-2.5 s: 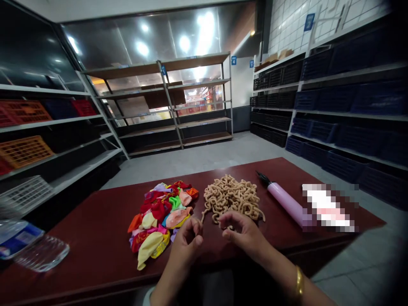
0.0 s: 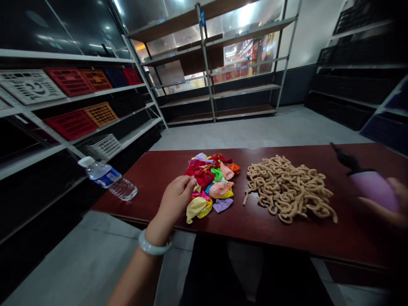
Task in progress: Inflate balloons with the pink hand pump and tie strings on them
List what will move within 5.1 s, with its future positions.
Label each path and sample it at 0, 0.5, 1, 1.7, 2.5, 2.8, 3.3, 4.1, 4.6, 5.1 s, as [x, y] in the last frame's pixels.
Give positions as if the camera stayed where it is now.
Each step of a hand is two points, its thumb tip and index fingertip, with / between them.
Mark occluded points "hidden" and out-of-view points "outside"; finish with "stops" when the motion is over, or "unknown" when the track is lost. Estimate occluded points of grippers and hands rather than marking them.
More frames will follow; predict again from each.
pink hand pump: hidden hidden hidden [261, 162] [265, 172] [267, 170] [267, 173] stops
pale yellow balloon: [196, 207] [193, 208] [195, 153] [213, 135] [221, 134] [222, 133] [212, 135] [218, 140] stops
left hand: [195, 181]/[195, 188] [194, 215]/[190, 223] [202, 156]/[203, 150] [220, 134]/[220, 136] [222, 136]/[226, 138] [221, 135]/[228, 139] [225, 136]/[222, 130] [226, 137]/[233, 142] [230, 139]/[236, 143] [224, 137]/[231, 146]

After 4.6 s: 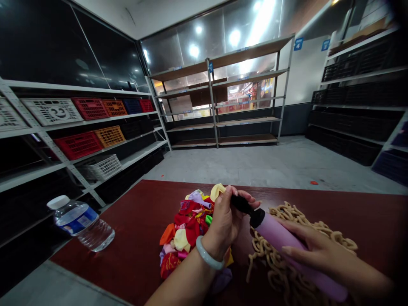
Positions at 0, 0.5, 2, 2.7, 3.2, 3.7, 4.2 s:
pink hand pump: [282, 241] [280, 242] [272, 208] [267, 214] [264, 219] [267, 218] hidden
pale yellow balloon: [217, 190] [214, 191] [161, 179] [146, 190] [188, 192] [184, 191] [137, 196]
left hand: [230, 187]/[238, 193] [223, 184]/[231, 197] [181, 164]/[190, 182] [176, 173]/[185, 189] [214, 181]/[223, 205] [210, 181]/[219, 198] [178, 174]/[187, 191]
right hand: [282, 246]/[266, 217] [279, 252]/[264, 216] [266, 212]/[267, 197] unknown

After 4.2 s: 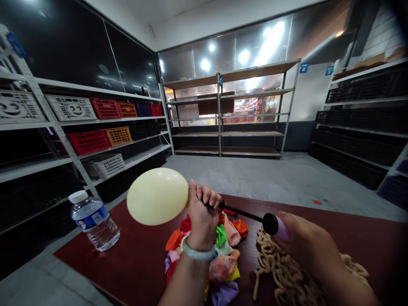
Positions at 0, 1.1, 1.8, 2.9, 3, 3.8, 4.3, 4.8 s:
pale yellow balloon: [158, 196] [195, 201] [167, 199] [188, 188] [195, 191] [197, 200] [152, 198] [195, 198]
left hand: [195, 180]/[203, 197] [229, 192]/[236, 211] [205, 183]/[210, 199] [224, 187]/[231, 204] [233, 190]/[242, 210] [234, 195]/[242, 212] [199, 181]/[204, 197] [239, 196]/[246, 214]

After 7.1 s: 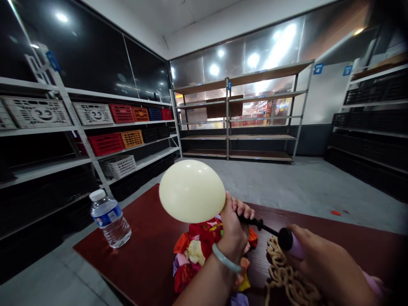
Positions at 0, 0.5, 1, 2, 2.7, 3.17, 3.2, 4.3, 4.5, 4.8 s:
pink hand pump: [295, 245] [295, 243] [297, 244] [297, 246] [296, 248] [306, 245] [307, 245] [316, 242] [313, 244] [317, 242]
pale yellow balloon: [192, 191] [169, 197] [204, 196] [205, 199] [202, 199] [167, 194] [168, 195] [204, 194] [207, 195] [167, 191]
left hand: [229, 192]/[236, 209] [214, 187]/[221, 204] [243, 198]/[251, 217] [244, 199]/[252, 217] [244, 199]/[252, 218] [210, 184]/[217, 200] [210, 184]/[217, 200] [246, 198]/[252, 216] [251, 199]/[257, 219] [215, 184]/[220, 202]
right hand: [289, 247]/[287, 229] [288, 245]/[285, 228] [288, 246]/[289, 231] [285, 248]/[287, 236] [287, 251]/[288, 239] [294, 249]/[293, 236] [295, 249]/[293, 235] [306, 245]/[301, 228] [294, 247]/[292, 232] [297, 247]/[293, 226]

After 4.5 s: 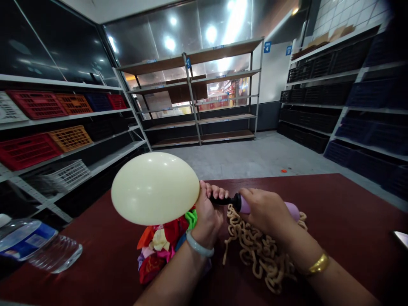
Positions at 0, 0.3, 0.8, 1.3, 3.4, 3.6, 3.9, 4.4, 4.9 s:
pink hand pump: [246, 204] [248, 201] [239, 210] [238, 210] [310, 228] stops
pale yellow balloon: [156, 188] [96, 196] [150, 187] [120, 195] [244, 154] [256, 150] [261, 146] [224, 143] [235, 150]
left hand: [203, 180]/[209, 196] [165, 174]/[171, 190] [202, 181]/[208, 198] [172, 176]/[181, 191] [247, 206]/[245, 223] [239, 197]/[238, 214] [238, 194]/[241, 208] [232, 191]/[231, 196] [209, 177]/[210, 186]

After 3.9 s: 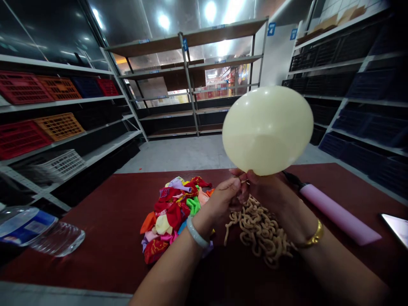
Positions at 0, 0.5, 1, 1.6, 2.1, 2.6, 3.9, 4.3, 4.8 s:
pale yellow balloon: [267, 131] [227, 130] [239, 136] [204, 143] [224, 146] [239, 148] hidden [227, 148] [229, 146]
piece of tan string: hidden hidden hidden [253, 172] [233, 181] [208, 151] [225, 184] [229, 181] [230, 182]
left hand: [242, 180]/[243, 194] [235, 178]/[233, 183] [212, 164]/[213, 173] [218, 167]/[219, 173] [232, 174]/[232, 179] [237, 177]/[236, 185] unknown
right hand: [248, 173]/[242, 178] [225, 166]/[223, 165] [247, 190]/[245, 188] [252, 165]/[252, 169] [235, 184]/[237, 186] [223, 168]/[213, 157] [228, 184]/[227, 185] [232, 181]/[231, 179] [235, 180]/[230, 180]

